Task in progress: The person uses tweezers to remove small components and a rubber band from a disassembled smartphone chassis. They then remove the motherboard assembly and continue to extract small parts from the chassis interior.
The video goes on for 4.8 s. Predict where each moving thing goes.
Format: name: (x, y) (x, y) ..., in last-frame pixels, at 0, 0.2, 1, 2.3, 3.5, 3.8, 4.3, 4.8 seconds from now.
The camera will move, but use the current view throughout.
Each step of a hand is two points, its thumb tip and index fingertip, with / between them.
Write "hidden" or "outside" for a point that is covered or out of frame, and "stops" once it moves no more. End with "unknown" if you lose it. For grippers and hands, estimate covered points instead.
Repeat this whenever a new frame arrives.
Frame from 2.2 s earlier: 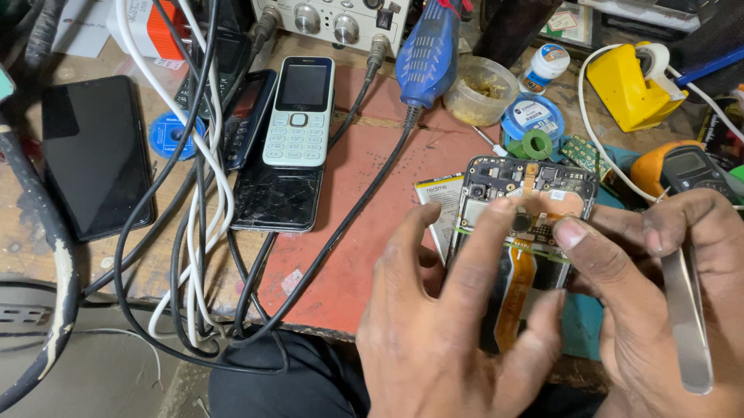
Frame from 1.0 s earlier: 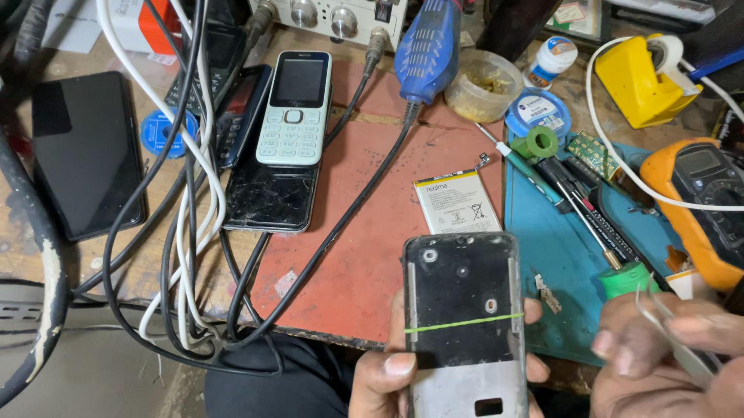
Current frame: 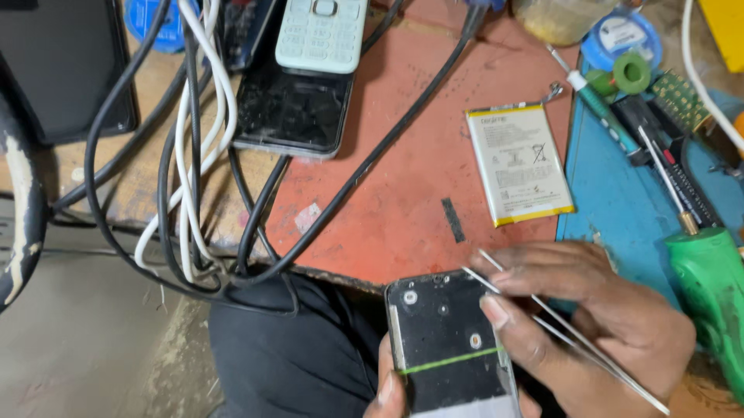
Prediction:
smartphone chassis: (456, 377) (466, 395) (447, 401) (445, 314) (463, 331) (534, 343) (544, 350) (531, 347)
metal tweezers: (564, 334) (603, 319) (587, 349) (625, 333) (558, 364) (631, 380) outside outside
green rubber band: (449, 361) (455, 352) (442, 363) (425, 282) (466, 292) (539, 341) (616, 344) (592, 347)
phone motherboard with copper foil: hidden hidden hidden hidden hidden (531, 260) (562, 291) (549, 288)
left hand: (394, 355)/(446, 286) (383, 362)/(441, 287) (380, 375)/(422, 302) (388, 334)/(369, 224) (501, 385)/(409, 228) (586, 395)/(492, 257) outside/(547, 298) (571, 415)/(532, 290)
right hand: (504, 307)/(515, 275) (524, 285)/(535, 259) (523, 298)/(550, 293) (554, 417)/(570, 285) (505, 413)/(520, 331) (608, 377)/(551, 309) (705, 362)/outside (638, 360)/(737, 350)

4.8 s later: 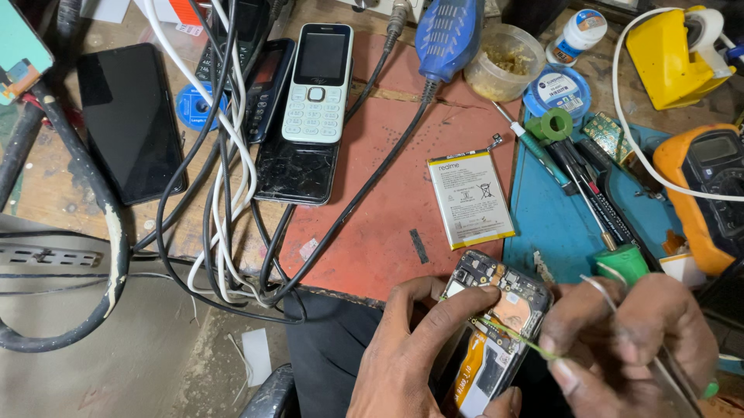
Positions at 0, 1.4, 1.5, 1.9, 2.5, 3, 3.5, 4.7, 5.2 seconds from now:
smartphone chassis: (484, 343) (448, 301) (448, 310) (441, 308) (443, 310) (447, 313) (448, 316) (521, 248) (479, 237)
metal tweezers: (657, 354) (648, 331) (682, 326) (571, 258) (593, 322) (570, 320) (563, 300) (631, 364) (553, 385)
green rubber band: (523, 340) (537, 274) (559, 269) (554, 196) (532, 192) stops
phone motherboard with copper foil: (498, 296) (427, 235) (430, 242) (427, 239) (432, 244) (440, 246) (443, 249) hidden hidden
left hand: (511, 393)/(486, 298) (449, 286)/(415, 228) (447, 292)/(414, 234) (443, 288)/(412, 233) (449, 295)/(418, 234) (455, 297)/(421, 229) (454, 300)/(425, 231) (333, 220)/(391, 166) (340, 209)/(400, 165)
right hand: (564, 350)/(631, 339) (575, 268)/(610, 258) (586, 259)/(630, 254) (546, 204)/(581, 205) (531, 286)/(578, 263) (503, 288)/(547, 262) (503, 275)/(535, 246) (546, 285)/(613, 343) (511, 291)/(572, 338)

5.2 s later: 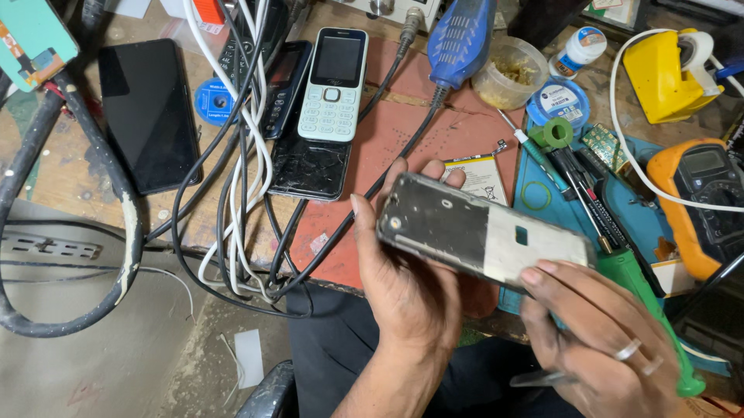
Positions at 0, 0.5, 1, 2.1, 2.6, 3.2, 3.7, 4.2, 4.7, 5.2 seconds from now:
smartphone chassis: (484, 236) (460, 247) (458, 247) (603, 223) (531, 253) (509, 265) (495, 283) (450, 304) (389, 274) (455, 266)
metal tweezers: (552, 377) (541, 331) (531, 350) (725, 351) (702, 342) (678, 357) (669, 352) (556, 367) (529, 379) (582, 389)
left hand: (350, 205)/(408, 166) (344, 205)/(427, 164) (336, 192)/(415, 150) (484, 196)/(449, 120) (434, 248)/(453, 184) (425, 249)/(456, 243) (423, 287)/(461, 213) (377, 280)/(474, 264) (290, 269)/(408, 218) (397, 297)/(402, 217)
right hand: (513, 288)/(571, 333) (467, 325)/(551, 288) (463, 322)/(547, 300) (707, 293)/(608, 234) (635, 290)/(527, 254) (597, 298)/(548, 262) (584, 295)/(562, 286) (485, 310)/(565, 320) (458, 350)/(518, 346) (517, 314)/(590, 322)

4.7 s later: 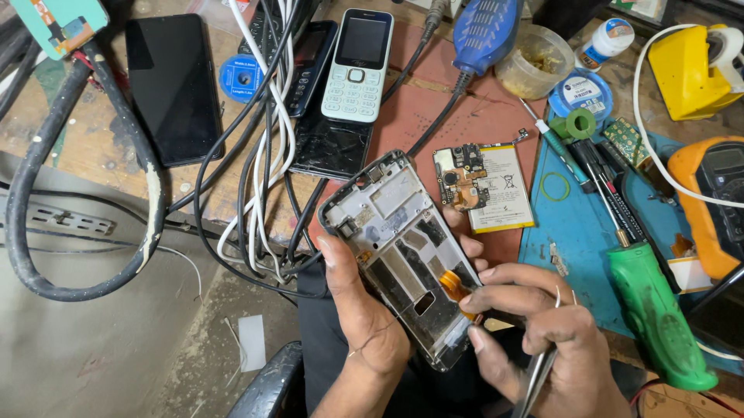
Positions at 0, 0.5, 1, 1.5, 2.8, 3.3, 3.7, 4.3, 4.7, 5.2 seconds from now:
smartphone chassis: (405, 258) (472, 252) (487, 266) (481, 263) (488, 261) (487, 261) (484, 261) (470, 260) stops
metal tweezers: (542, 366) (595, 379) (567, 263) (560, 338) (464, 290) (455, 293) (443, 297) (421, 298) stops
left hand: (308, 247)/(425, 204) (417, 276)/(419, 203) (435, 325)/(397, 214) (445, 322)/(387, 225) (439, 312)/(402, 253) (437, 314)/(402, 252) (428, 311)/(395, 251) (404, 304)/(372, 253) stops
right hand: (470, 336)/(532, 332) (531, 303)/(606, 313) (537, 237)/(567, 227) (507, 276)/(500, 263) (431, 268)/(447, 240) (424, 262)/(439, 241) (417, 269)/(429, 246) (402, 274)/(413, 251) (400, 273)/(414, 252) (400, 274)/(421, 249)

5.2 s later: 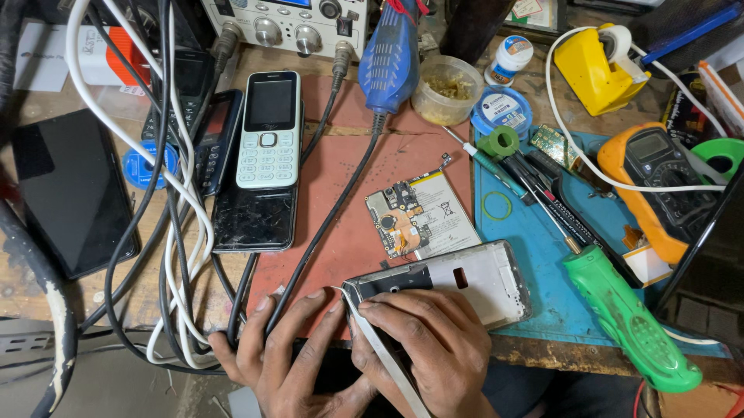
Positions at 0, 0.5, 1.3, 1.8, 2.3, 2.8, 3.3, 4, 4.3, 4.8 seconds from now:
metal tweezers: (385, 354) (409, 348) (404, 348) (407, 346) (422, 352) (423, 337) (420, 330) (448, 314) (444, 312) (439, 287)
left hand: (379, 351)/(336, 307) (394, 356)/(350, 308) (398, 360)/(352, 304) (393, 359)/(350, 305) (390, 362)/(356, 321) (396, 362)/(357, 321) (395, 362)/(360, 321) (405, 361)/(363, 319) stops
right hand: (361, 332)/(375, 303) (377, 327)/(386, 297) (378, 331)/(380, 299) (379, 329)/(380, 299) (379, 337)/(383, 308) (383, 322)/(392, 291) (380, 317)/(389, 285) (393, 298)/(398, 270) (389, 305)/(409, 260) (385, 290)/(418, 261)

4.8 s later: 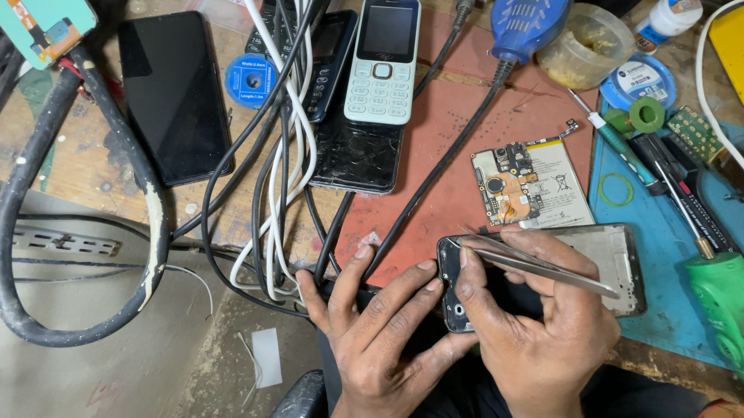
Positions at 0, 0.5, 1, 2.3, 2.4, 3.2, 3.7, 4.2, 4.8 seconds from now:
metal tweezers: (535, 266) (533, 258) (533, 267) (539, 280) (541, 281) (533, 269) (537, 277) (523, 282) (520, 265)
right hand: (467, 259)/(517, 234) (464, 259)/(510, 232) (464, 267)/(508, 237) (477, 283)/(514, 254) (475, 288)/(516, 256) (469, 271)/(509, 245) (471, 282)/(511, 252) (463, 267)/(495, 246) (463, 259)/(496, 236)

